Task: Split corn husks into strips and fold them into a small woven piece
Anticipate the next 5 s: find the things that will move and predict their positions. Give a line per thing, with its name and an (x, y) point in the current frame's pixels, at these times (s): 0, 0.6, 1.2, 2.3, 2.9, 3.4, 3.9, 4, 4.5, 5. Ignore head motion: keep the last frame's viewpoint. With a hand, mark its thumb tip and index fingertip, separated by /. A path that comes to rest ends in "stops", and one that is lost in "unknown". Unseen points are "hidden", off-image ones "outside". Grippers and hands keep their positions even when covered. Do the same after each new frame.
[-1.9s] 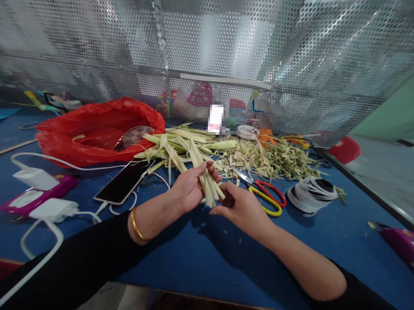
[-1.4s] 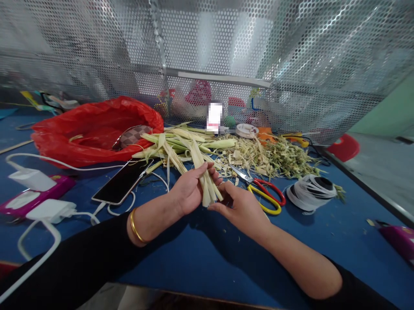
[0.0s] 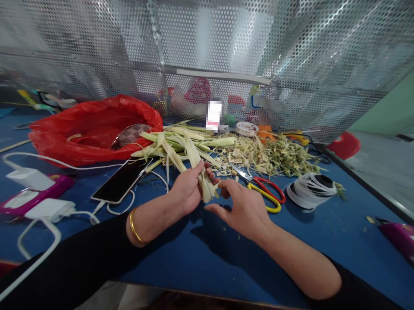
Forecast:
bunch of pale green corn husk strips: (201, 172) (202, 173) (203, 173) (205, 173) (205, 172) (204, 172) (203, 171) (203, 170) (222, 175) (240, 177)
left hand: (204, 162)/(208, 165) (204, 160)/(209, 167) (216, 165)/(214, 174) (213, 167)/(215, 171) (214, 168)/(212, 172) (214, 168)/(211, 173) (212, 167)/(213, 172) (212, 167)/(213, 172) (225, 172)/(225, 191) (234, 183)/(229, 206)
right hand: (208, 205)/(218, 191) (217, 194)/(217, 201) (213, 196)/(219, 204) (210, 207)/(216, 191) (219, 201)/(207, 199) (218, 203)/(208, 205) (212, 205)/(215, 191) (211, 207)/(214, 191) (225, 178)/(222, 174) (239, 167)/(240, 173)

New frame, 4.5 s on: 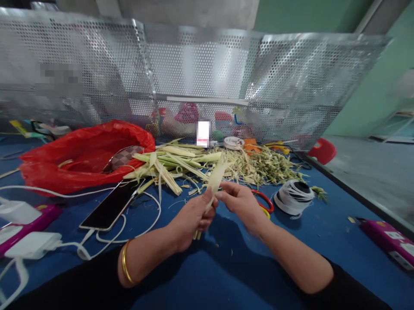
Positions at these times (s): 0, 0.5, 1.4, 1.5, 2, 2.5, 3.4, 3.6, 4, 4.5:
bunch of pale green corn husk strips: (212, 191) (228, 192) (219, 216) (219, 219) (209, 209) (211, 211) (225, 212) (224, 211) (224, 211) (222, 216)
left hand: (213, 188)/(216, 207) (222, 198)/(220, 221) (242, 187)/(242, 196) (241, 190)/(242, 200) (234, 190)/(231, 197) (237, 189)/(234, 202) (224, 175)/(225, 176) (222, 174)/(224, 176) (222, 173)/(221, 173) (220, 177)/(221, 179)
right hand: (214, 194)/(212, 190) (225, 183)/(227, 188) (233, 181)/(234, 185) (233, 182)/(234, 186) (230, 181)/(225, 182) (229, 181)/(231, 191) (219, 188)/(213, 197) (218, 189)/(213, 200) (218, 190)/(213, 201) (211, 197)/(209, 210)

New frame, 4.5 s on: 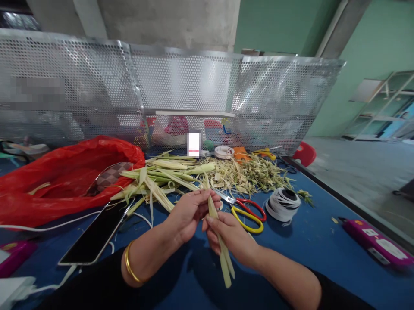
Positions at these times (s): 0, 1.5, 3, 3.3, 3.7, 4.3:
bunch of pale green corn husk strips: (219, 234) (197, 242) (211, 258) (212, 252) (210, 243) (201, 229)
spool of white string: (283, 205) (283, 205) (283, 205) (283, 205) (281, 217) (286, 206)
left hand: (214, 193)/(215, 194) (217, 200)/(218, 203) (243, 230)/(242, 234) (237, 214)/(236, 219) (231, 205)/(231, 208) (218, 192)/(220, 194)
right hand: (206, 215)/(204, 229) (261, 193)/(261, 199) (240, 264)/(235, 259) (266, 237)/(291, 209) (290, 227)/(269, 198) (286, 213)/(291, 198)

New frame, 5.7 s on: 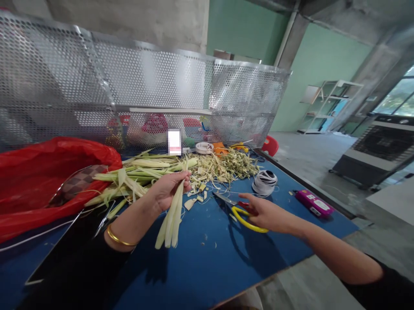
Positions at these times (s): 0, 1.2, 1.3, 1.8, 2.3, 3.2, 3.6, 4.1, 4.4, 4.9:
bunch of pale green corn husk strips: (174, 211) (172, 208) (172, 208) (164, 220) (167, 234) (170, 238) (166, 238) (128, 252) (140, 237) (183, 190)
scissors with red and yellow handles: (241, 213) (251, 213) (251, 211) (237, 203) (238, 199) stops
short piece of thin white string: hidden hidden hidden hidden hidden (194, 198) (195, 198) (197, 209) (198, 216) (182, 205)
left hand: (190, 176)/(190, 174) (187, 172)/(186, 171) (187, 172)/(186, 172) (192, 179)/(189, 183) (189, 197)/(185, 204) (191, 200)/(187, 204) (190, 203)/(187, 207) (185, 219)/(190, 224) (194, 229)/(199, 233) (181, 197)/(183, 197)
right hand: (250, 222)/(237, 198) (242, 197)/(234, 205) (242, 196)/(235, 204) (238, 203)/(236, 194) (185, 201)/(184, 204) (194, 194)/(198, 201) (198, 194)/(202, 200) (197, 216)/(200, 221) (197, 200)/(200, 204) (195, 213)/(193, 221)

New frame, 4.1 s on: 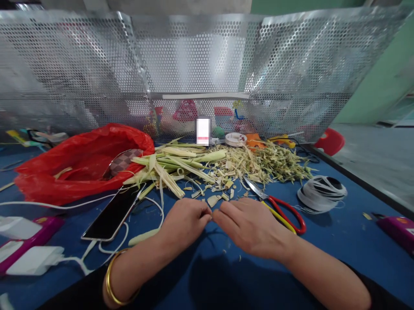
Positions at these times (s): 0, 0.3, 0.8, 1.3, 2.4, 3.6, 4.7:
bunch of pale green corn husk strips: (149, 235) (161, 224) (206, 184) (209, 186) (207, 184) (218, 196) (172, 210)
short piece of thin white string: (220, 208) (221, 216) (204, 200) (206, 206) (208, 199) hidden (233, 218)
left hand: (206, 215)/(211, 222) (214, 229)/(220, 236) (203, 191)/(206, 191) (205, 192)/(207, 193) (201, 189)/(204, 188) (209, 200)/(213, 203) (218, 223)/(219, 230)
right hand: (219, 218)/(222, 224) (221, 198)/(225, 203) (217, 213)/(215, 222) (216, 221)/(215, 232) (217, 206)/(217, 215) (221, 194)/(222, 203) (227, 190)/(232, 205)

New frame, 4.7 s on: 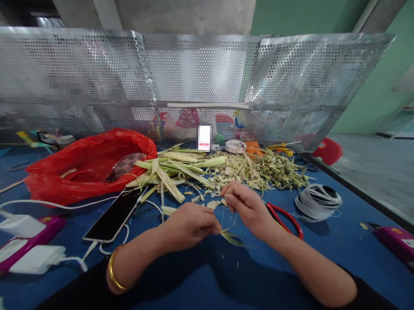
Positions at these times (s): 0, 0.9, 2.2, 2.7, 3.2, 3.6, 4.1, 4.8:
bunch of pale green corn husk strips: (173, 213) (158, 219) (155, 231) (164, 238) (185, 267) (185, 262) (192, 268) (191, 267)
short piece of thin white string: (232, 222) (227, 205) hidden (219, 212) (213, 226) (219, 222) (221, 221) (223, 218)
left hand: (217, 227)/(218, 234) (208, 209)/(211, 209) (207, 208)/(208, 211) (214, 218)/(212, 221) (204, 224)/(207, 225) (217, 222)/(210, 228) (222, 220)/(221, 223) (220, 227)/(219, 229)
right hand: (226, 195)/(231, 209) (217, 227)/(215, 239) (213, 222)/(213, 234) (229, 220)/(228, 230) (228, 233)/(225, 241) (229, 230)/(231, 240) (229, 229)/(233, 239) (229, 219)/(221, 215)

